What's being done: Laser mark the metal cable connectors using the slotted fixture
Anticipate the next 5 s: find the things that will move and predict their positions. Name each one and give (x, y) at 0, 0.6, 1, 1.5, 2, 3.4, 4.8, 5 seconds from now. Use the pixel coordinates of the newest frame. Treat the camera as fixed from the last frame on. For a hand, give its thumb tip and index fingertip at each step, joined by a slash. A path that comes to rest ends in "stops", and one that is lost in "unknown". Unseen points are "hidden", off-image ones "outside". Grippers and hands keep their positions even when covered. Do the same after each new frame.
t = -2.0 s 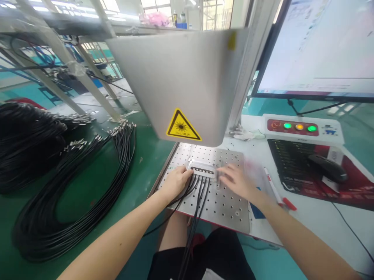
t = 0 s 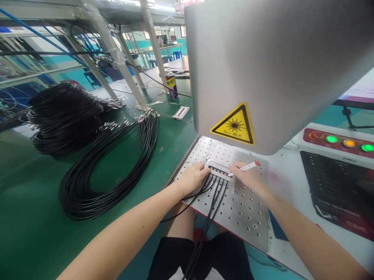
white marker with red end: (247, 167) (271, 182) (271, 189) (272, 197) stops
small bunch of black cables: (213, 202) (213, 202) (213, 202) (213, 202) (213, 202) (213, 202) (193, 204) (200, 228)
left hand: (206, 173)/(209, 173) (205, 173)/(209, 169) (204, 173)/(204, 163) (203, 173)/(204, 165) (178, 165)/(178, 160) (178, 166)/(178, 160) (235, 196)/(235, 185) (228, 183)/(231, 180)
right hand: (230, 166)/(234, 175) (259, 175)/(255, 173) (263, 184)/(254, 173) (234, 183)/(230, 171) (326, 216)/(320, 207) (318, 218)/(305, 211) (237, 184)/(231, 171) (234, 178)/(230, 158)

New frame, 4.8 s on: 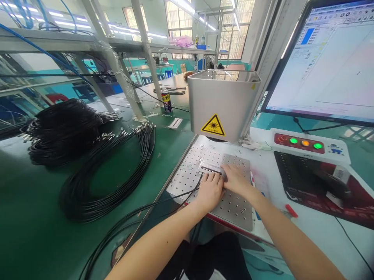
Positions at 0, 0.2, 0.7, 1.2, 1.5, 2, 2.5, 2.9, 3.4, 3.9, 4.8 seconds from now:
small bunch of black cables: (190, 198) (197, 215) (190, 199) (192, 199) (200, 196) (202, 196) stops
left hand: (225, 189)/(224, 180) (218, 177)/(220, 174) (195, 170)/(195, 165) (191, 177)/(196, 177) (197, 174)/(199, 174) (199, 173)/(201, 173) (184, 169)/(188, 163) (175, 166)/(175, 163) stops
right hand: (226, 180)/(221, 170) (223, 173)/(218, 157) (215, 183)/(212, 181) (213, 184)/(212, 182) (219, 178)/(218, 178) (222, 177)/(221, 178) (256, 185)/(255, 178) (266, 193)/(261, 187) (266, 194)/(260, 191) stops

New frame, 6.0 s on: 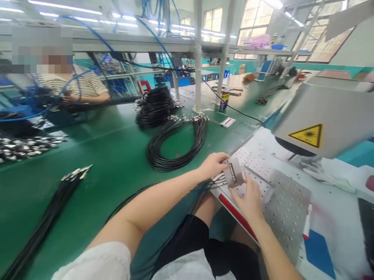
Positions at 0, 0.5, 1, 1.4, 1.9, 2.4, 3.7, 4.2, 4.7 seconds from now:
hinged slotted metal fixture: (233, 172) (181, 176) (181, 180) (180, 183) (185, 183) (184, 182) (188, 178) (192, 180) (195, 181)
small bunch of black cables: (209, 185) (146, 175) (146, 176) (145, 177) (148, 201) (144, 200) outside outside outside
left hand: (227, 167)/(231, 162) (173, 197)/(177, 193) unknown
right hand: (233, 187)/(244, 172) (178, 195)/(177, 184) (177, 195)/(176, 200) (176, 147)/(178, 149) (182, 183)/(182, 163) (183, 198)/(183, 171) (189, 188)/(187, 166) unknown

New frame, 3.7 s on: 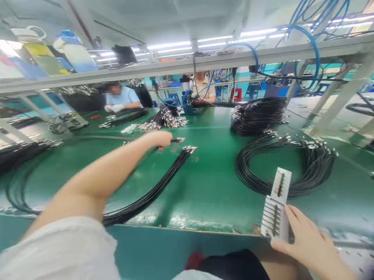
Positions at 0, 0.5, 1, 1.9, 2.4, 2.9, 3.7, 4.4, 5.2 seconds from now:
hinged slotted metal fixture: (275, 218) (277, 222) (280, 226) (274, 223) (275, 223) (277, 227) (274, 226) (275, 227) (275, 214)
small bunch of black cables: (153, 149) (164, 139) (136, 144) hidden hidden hidden hidden hidden hidden
large looped bundle of black cables: (286, 189) (286, 189) (286, 189) (286, 189) (286, 189) (272, 189) (269, 170) stops
left hand: (177, 146)/(171, 146) (169, 139)/(165, 142) (147, 142)/(140, 141) (132, 218)/(137, 210) (197, 200)/(197, 192) (264, 197)/(262, 182) (260, 169)/(255, 167) (268, 184)/(273, 181) (272, 195)/(277, 198)

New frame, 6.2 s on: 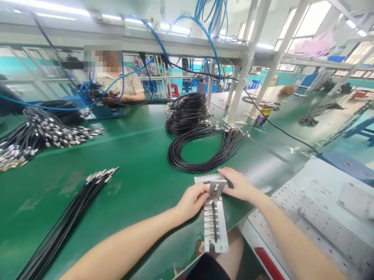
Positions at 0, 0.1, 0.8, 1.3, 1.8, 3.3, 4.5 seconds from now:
hinged slotted metal fixture: (215, 223) (215, 223) (215, 221) (215, 223) (215, 223) (214, 217) (233, 209)
flat slotted metal plate: (207, 180) (207, 180) (208, 180) (207, 182) (207, 182) (209, 183) (227, 181)
small bunch of black cables: hidden hidden hidden hidden (202, 148) hidden (211, 151)
left hand: (207, 194)/(208, 197) (207, 192)/(207, 194) (208, 190)/(206, 193) (193, 167)/(192, 165) (189, 151)/(188, 151) (210, 201)/(205, 183) (200, 154)/(199, 155)
right hand: (224, 187)/(218, 171) (222, 188)/(216, 173) (226, 191)/(220, 176) (228, 191)/(223, 181) (228, 190)/(222, 181) (226, 193)/(215, 179) (245, 187)/(233, 177)

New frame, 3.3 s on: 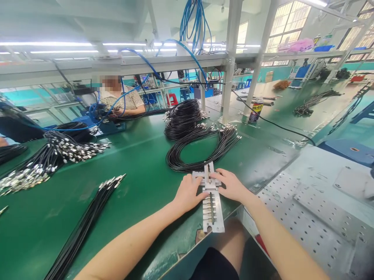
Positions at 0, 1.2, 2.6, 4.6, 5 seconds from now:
hinged slotted metal fixture: (213, 208) (231, 201) stops
flat slotted metal plate: (206, 179) (222, 175) stops
small bunch of black cables: hidden (205, 149) (221, 215) (215, 220) (211, 201)
left hand: (207, 194)/(202, 179) (195, 153)/(194, 154) (189, 134)/(191, 138) (237, 156)/(235, 165) (178, 157)/(180, 160)
right hand: (222, 186)/(211, 174) (240, 180)/(229, 171) (207, 225)/(198, 246) outside outside/(230, 185)

